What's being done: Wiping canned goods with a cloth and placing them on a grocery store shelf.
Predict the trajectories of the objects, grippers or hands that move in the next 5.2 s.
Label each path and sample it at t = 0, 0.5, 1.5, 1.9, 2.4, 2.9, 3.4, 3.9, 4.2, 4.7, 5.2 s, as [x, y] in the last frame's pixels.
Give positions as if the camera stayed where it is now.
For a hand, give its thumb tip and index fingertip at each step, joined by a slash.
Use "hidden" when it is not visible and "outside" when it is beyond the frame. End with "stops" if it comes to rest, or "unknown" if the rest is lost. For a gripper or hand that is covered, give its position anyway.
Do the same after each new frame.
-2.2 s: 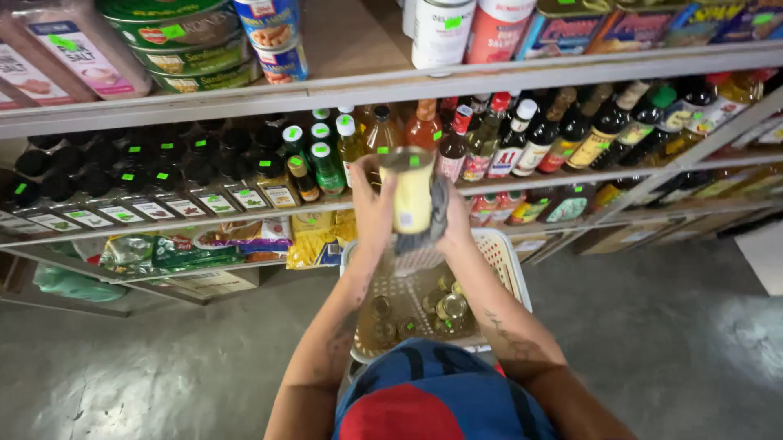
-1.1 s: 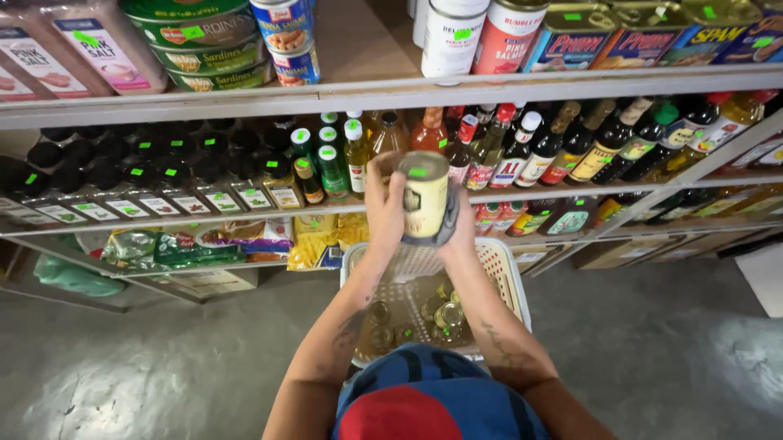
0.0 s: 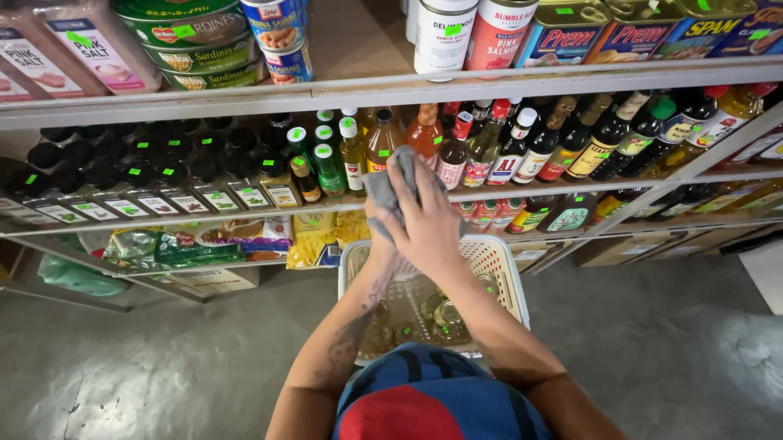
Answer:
gray cloth: [394, 189] [441, 213] [411, 194] [424, 238] [454, 169] [407, 94] [411, 105] [412, 112] [422, 118] [413, 113] [413, 117]
cream-labeled corned beef can: [394, 208] [414, 194] [398, 194] [396, 196] [399, 151] outside [393, 21] [388, 20] [386, 8] stops
left hand: [358, 178]/[388, 172] [418, 180]/[392, 160] [411, 188]/[404, 173] [373, 210]/[371, 166] [436, 184]/[368, 118] [424, 24]/outside [418, 50]/outside [385, 66]/[362, 61] [381, 50]/[363, 46] [382, 50]/[357, 29] [370, 52]/[356, 31]
right hand: [377, 205]/[388, 160] [445, 174]/[428, 175] [416, 187]/[419, 153] [409, 236]/[399, 174] [454, 150]/[467, 117] [399, 60]/[419, 32] [411, 71]/[426, 56] [406, 74]/[415, 40] [398, 69]/[408, 32] [393, 60]/[407, 27] [391, 58]/[406, 28]

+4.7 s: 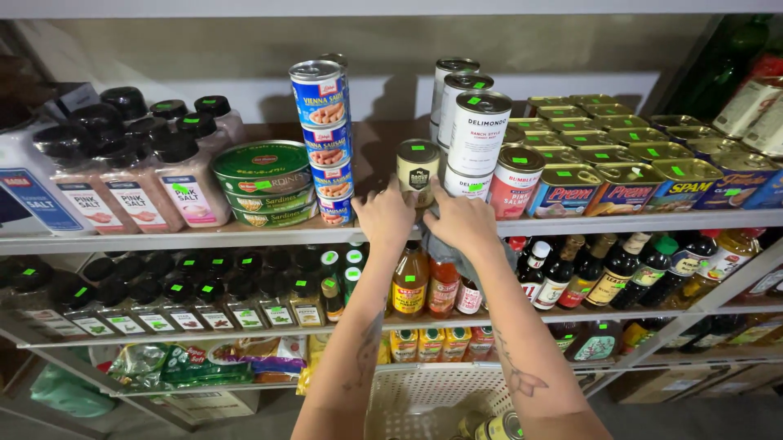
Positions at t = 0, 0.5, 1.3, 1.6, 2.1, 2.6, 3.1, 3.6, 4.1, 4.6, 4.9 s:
gray cloth: [440, 248] [441, 251] [498, 364] [510, 414] [502, 402] [528, 364] [500, 359] [483, 389] [449, 397] [413, 380] [420, 385]
cream-labeled corned beef can: [417, 169] [417, 169] hidden hidden hidden hidden hidden [416, 185] stops
cream-labeled corned beef can: hidden hidden hidden [496, 403] [494, 403] [477, 367] [457, 343] [452, 340] [427, 332] [408, 328] [405, 345]
left hand: [413, 197]/[393, 181] [404, 198]/[393, 183] [496, 372]/[491, 346] [509, 431]/[498, 403] outside/[485, 380] [496, 393]/[474, 347] [480, 365]/[447, 315] [447, 323]/[431, 307] [422, 337]/[403, 299] [384, 321]/[398, 314] [382, 322]/[396, 314]
right hand: [425, 209]/[435, 184] [424, 208]/[434, 184] [498, 362]/[500, 343] [518, 421]/[498, 388] [502, 425]/[488, 383] [542, 342]/[534, 331] [482, 362]/[506, 304] [473, 321]/[471, 309] [449, 316]/[443, 304] [405, 351]/[423, 306] [424, 315]/[418, 307]

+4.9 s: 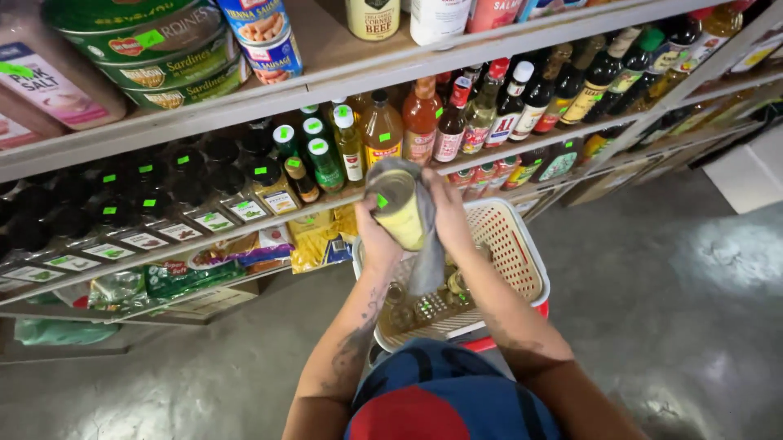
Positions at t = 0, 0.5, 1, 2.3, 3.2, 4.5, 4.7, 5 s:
gray cloth: [427, 244] [454, 249] [490, 228] [462, 185] [478, 140] [482, 151] [462, 140] [473, 179]
cream-labeled corned beef can: [400, 210] [428, 201] [469, 191] [437, 154] [448, 175] [439, 161] [447, 177] [448, 151]
left hand: [368, 193]/[380, 182] [392, 198]/[400, 189] [433, 178]/[444, 161] [436, 152]/[417, 137] [444, 158]/[439, 148] [449, 161]/[412, 147] [435, 164]/[427, 151] [468, 150]/[427, 126]
right hand: [420, 172]/[410, 165] [459, 181]/[445, 166] [494, 164]/[493, 152] [471, 134]/[454, 133] [472, 139]/[466, 106] [469, 170]/[477, 128] [480, 130]/[469, 139] [481, 152]/[477, 140]

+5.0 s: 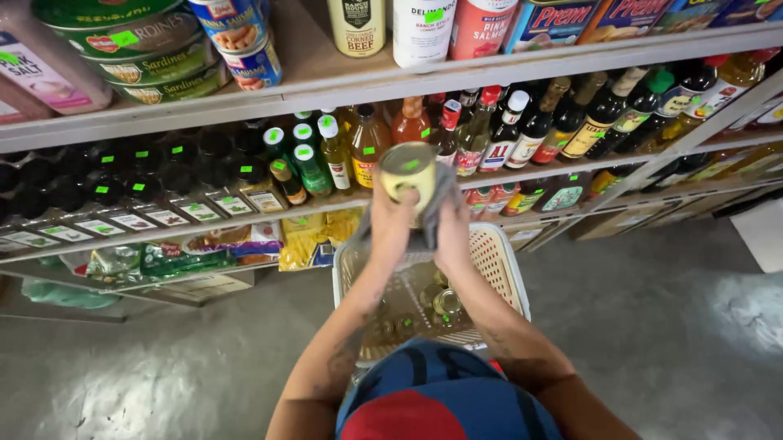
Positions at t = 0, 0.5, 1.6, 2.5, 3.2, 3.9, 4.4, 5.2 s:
gray cloth: [434, 210] [410, 240] [437, 198] [437, 202] [381, 92] [382, 114] stops
cream-labeled corned beef can: [409, 181] [407, 187] [401, 201] [386, 190] outside [353, 21] [355, 21] [346, 15]
left hand: [423, 183]/[390, 155] [441, 224]/[392, 160] [386, 177]/[373, 172] [384, 199]/[370, 154] [364, 33]/outside [355, 65]/[327, 34] [352, 72]/[333, 40] [350, 61]/outside
right hand: [442, 185]/[443, 172] [442, 176]/[414, 188] [439, 179]/[435, 174] [438, 198]/[436, 177] [354, 38]/outside [365, 69]/[390, 38] [368, 69]/[396, 48] [362, 62]/[373, 49]

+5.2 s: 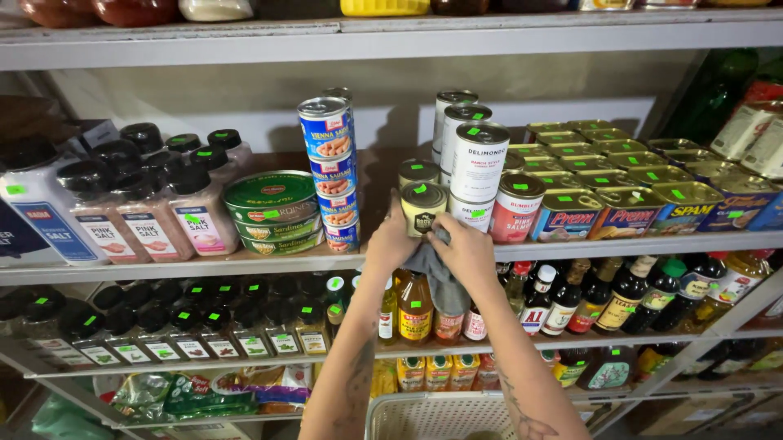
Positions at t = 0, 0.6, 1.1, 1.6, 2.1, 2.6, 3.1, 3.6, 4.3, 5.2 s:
gray cloth: [440, 275] [438, 270] [438, 274] [436, 271] [454, 301] [485, 436] outside [474, 431] [473, 340] [463, 394]
cream-labeled corned beef can: [422, 209] [423, 202] [420, 196] [421, 192] [425, 213] stops
cream-labeled corned beef can: hidden hidden hidden hidden hidden hidden outside [465, 436] [460, 376] [455, 339]
left hand: [421, 236]/[393, 192] [418, 232]/[400, 197] [417, 227]/[397, 193] [409, 221]/[397, 189] [458, 261]/[437, 228] [481, 428]/[475, 417] outside outside/[459, 424] [481, 419]/[454, 349] [442, 318]/[430, 308]
right hand: [429, 238]/[438, 230] [431, 235]/[434, 224] [431, 237]/[431, 217] [427, 235]/[429, 211] [458, 270]/[453, 260] [487, 428]/[490, 415] outside/[481, 436] outside/[462, 411] [465, 318]/[468, 326] [488, 338]/[473, 328]

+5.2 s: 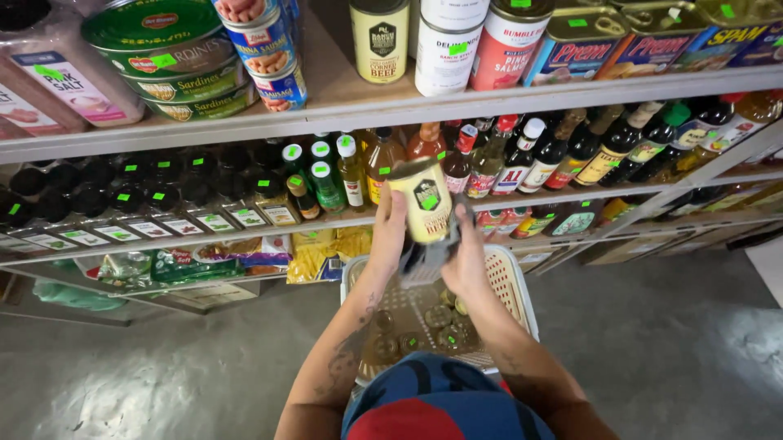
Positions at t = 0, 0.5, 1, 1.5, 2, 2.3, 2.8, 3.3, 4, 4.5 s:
gray cloth: [431, 254] [411, 212] [441, 186] [439, 188] [427, 212] [433, 215] [430, 240] [448, 195] [424, 204] [422, 218]
cream-labeled corned beef can: [423, 200] [402, 197] [424, 213] [432, 226] [408, 202] [406, 186] [392, 181] [422, 216] [404, 205] [406, 198]
left hand: [407, 177]/[395, 169] [419, 208]/[387, 189] [446, 228]/[416, 174] [445, 240]/[423, 192] [412, 194]/[393, 179] [398, 185]/[391, 174] [389, 182]/[359, 158] [421, 199]/[398, 178] [407, 200]/[392, 187] [403, 187]/[379, 179]
right hand: [459, 197]/[443, 189] [413, 188]/[419, 147] [447, 170]/[445, 165] [438, 197]/[435, 195] [421, 182]/[424, 147] [414, 213]/[444, 182] [442, 223]/[441, 219] [456, 164]/[451, 163] [412, 195]/[424, 159] [415, 205]/[430, 166]

